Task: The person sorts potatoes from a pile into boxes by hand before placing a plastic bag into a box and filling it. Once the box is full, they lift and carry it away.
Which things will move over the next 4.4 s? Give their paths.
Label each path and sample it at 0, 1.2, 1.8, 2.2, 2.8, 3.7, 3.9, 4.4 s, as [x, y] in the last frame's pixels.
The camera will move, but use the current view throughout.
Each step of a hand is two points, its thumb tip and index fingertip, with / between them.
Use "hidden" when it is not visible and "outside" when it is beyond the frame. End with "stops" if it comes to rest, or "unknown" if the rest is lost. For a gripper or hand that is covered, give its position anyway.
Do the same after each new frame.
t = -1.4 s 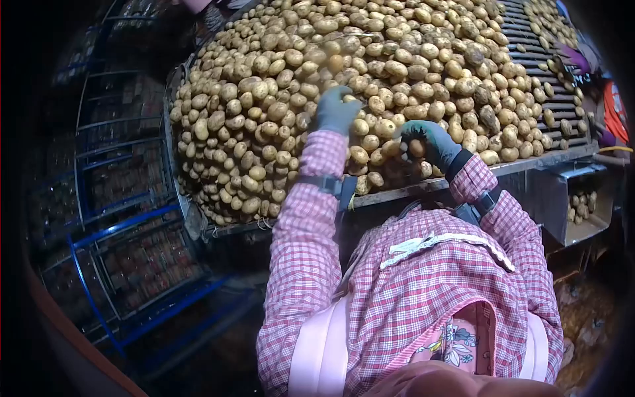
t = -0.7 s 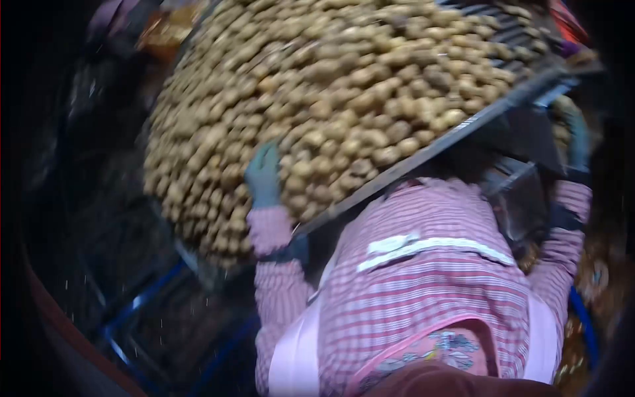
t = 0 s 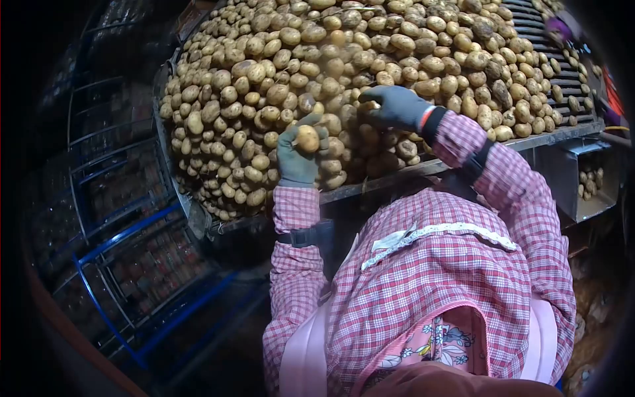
round yellow potato: [308, 139] [429, 114] [600, 175] hidden hidden hidden hidden hidden
yellow potato: [369, 109] [446, 130] [592, 184] hidden hidden hidden hidden hidden
oval tan potato: hidden hidden hidden hidden [464, 85] [489, 116] [504, 125] [527, 131]
pale yellow oval potato: hidden hidden hidden hidden hidden [464, 85] [491, 101] [522, 104]
left hand: [291, 124]/[315, 118] [430, 86]/[438, 79] [509, 139]/[516, 128] [390, 47]/[383, 37] [432, 55]/[427, 49] [462, 90]/[461, 73] [448, 33]/[445, 25] [478, 24]/[474, 19]
right hand: [367, 114]/[364, 102] [443, 116]/[435, 110] [605, 188]/[599, 177] [549, 99]/[540, 90] [469, 70]/[455, 77] [485, 88]/[465, 89] [500, 95]/[479, 90] [531, 109]/[515, 93]

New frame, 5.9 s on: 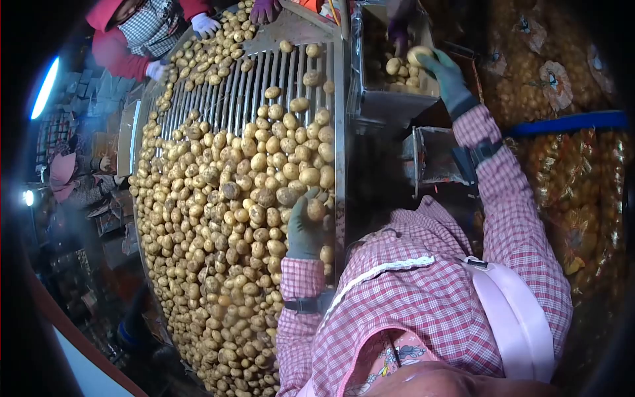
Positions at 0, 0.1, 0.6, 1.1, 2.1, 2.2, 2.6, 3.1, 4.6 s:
pale yellow oval potato: [420, 56] [438, 79] hidden hidden hidden hidden hidden hidden hidden
round tan potato: [316, 209] [313, 210] [331, 184] [334, 170] hidden hidden hidden hidden hidden
left hand: [301, 198]/[315, 190] [296, 201]/[312, 190] [325, 176]/[331, 164] [261, 238]/[262, 229] [283, 249]/[241, 252] [285, 249]/[241, 250] [270, 206]/[229, 209] [229, 178]/[206, 179] [236, 314]/[221, 326]
right hand: [419, 58]/[416, 53] [436, 76]/[437, 69] [378, 134]/[363, 134] [322, 160]/[318, 174] [369, 52]/[362, 46] [308, 159]/[299, 153] [275, 213]/[274, 212] [247, 124]/[245, 120] [267, 323]/[253, 312]

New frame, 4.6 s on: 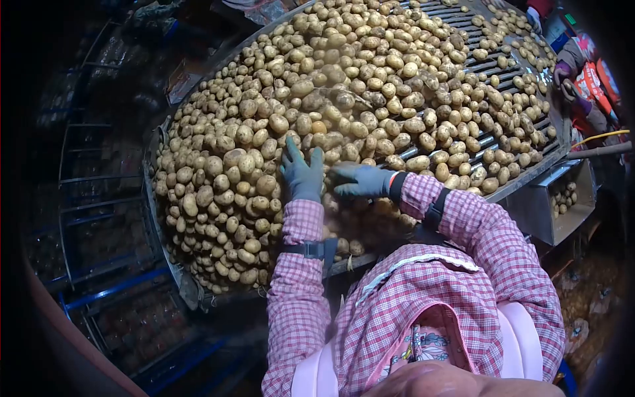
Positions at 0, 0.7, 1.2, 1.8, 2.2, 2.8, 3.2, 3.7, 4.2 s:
left hand: [320, 150]/[286, 138] [329, 125]/[301, 110] [358, 68]/[336, 61] [442, 32]/[427, 25] [453, 69]/[444, 56] [414, 107]/[405, 94] stops
right hand: [338, 192]/[331, 168] [350, 158]/[343, 144] [376, 115]/[375, 116] [421, 79]/[421, 86] [475, 74]/[468, 75] [492, 24]/[486, 23] [416, 3]/[419, 3] [415, 21]/[418, 17] [421, 17]/[420, 15]

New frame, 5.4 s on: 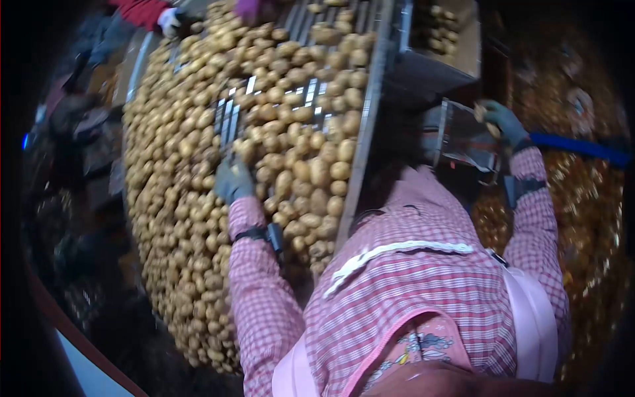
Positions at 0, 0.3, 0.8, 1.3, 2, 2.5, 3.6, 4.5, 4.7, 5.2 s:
left hand: [237, 155]/[231, 159] [240, 161]/[227, 161] [267, 167]/[240, 160] [238, 145]/[209, 146] [234, 339]/[242, 337] [221, 326]/[225, 319] [159, 179]/[161, 186] [152, 195]/[148, 194] [156, 169]/[153, 168] [193, 150]/[182, 147]
right hand: [483, 114]/[476, 101] [376, 76]/[366, 74] [286, 204]/[278, 210] [252, 76]/[249, 74] [278, 327]/[268, 321] [258, 311]/[256, 301] [207, 216]/[208, 213] [187, 94]/[193, 100] [213, 88]/[206, 90] [208, 98]/[211, 106]

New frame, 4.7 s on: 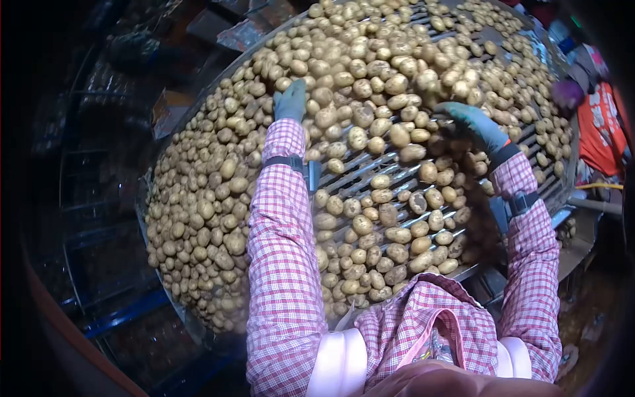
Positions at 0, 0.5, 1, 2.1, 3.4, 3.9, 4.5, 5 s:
large tan potato: hidden hidden hidden hidden hidden hidden [323, 193] [368, 288]
left hand: [300, 88]/[296, 82] [375, 143]/[363, 122] [272, 186]/[246, 178] [253, 290]/[249, 292] [237, 236]/[226, 231] [287, 211]/[276, 198] [329, 193]/[318, 180] [324, 269]/[321, 253]
right hand: [446, 124]/[436, 112] [452, 146]/[438, 145] [413, 233]/[400, 230] [319, 336]/[308, 317] [414, 202]/[402, 203] [388, 226]/[382, 219] [378, 199]/[378, 176] [357, 267]/[347, 266]

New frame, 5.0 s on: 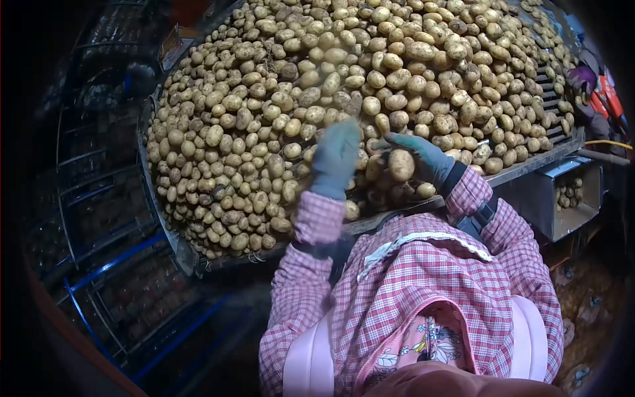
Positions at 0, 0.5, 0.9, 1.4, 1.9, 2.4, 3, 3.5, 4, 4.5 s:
large tan potato: [401, 165] [419, 212] [479, 249] [563, 270] hidden hidden hidden hidden hidden hidden
yellow oval potato: hidden [394, 174] [481, 225] [572, 266] hidden hidden hidden hidden hidden hidden
large yellow potato: hidden hidden hidden hidden hidden hidden [440, 101] [546, 179] hidden hidden
tan potato: hidden hidden hidden hidden hidden hidden [484, 140] [538, 203] hidden hidden
left hand: [357, 132]/[353, 121] [391, 164]/[387, 161] [465, 187]/[450, 186] [449, 170]/[444, 167] [445, 99]/[439, 93] [391, 69]/[387, 66] [439, 97]/[443, 85] [448, 135]/[446, 124] [479, 131]/[487, 112] [435, 68]/[433, 66]
right hand: [391, 137]/[379, 139] [414, 176]/[395, 174] [489, 225]/[479, 218] [586, 263]/[588, 258] [510, 121]/[501, 114] [437, 69]/[434, 58] [484, 124]/[466, 109] [553, 182]/[546, 172] [564, 155]/[562, 147] [503, 107]/[495, 105]

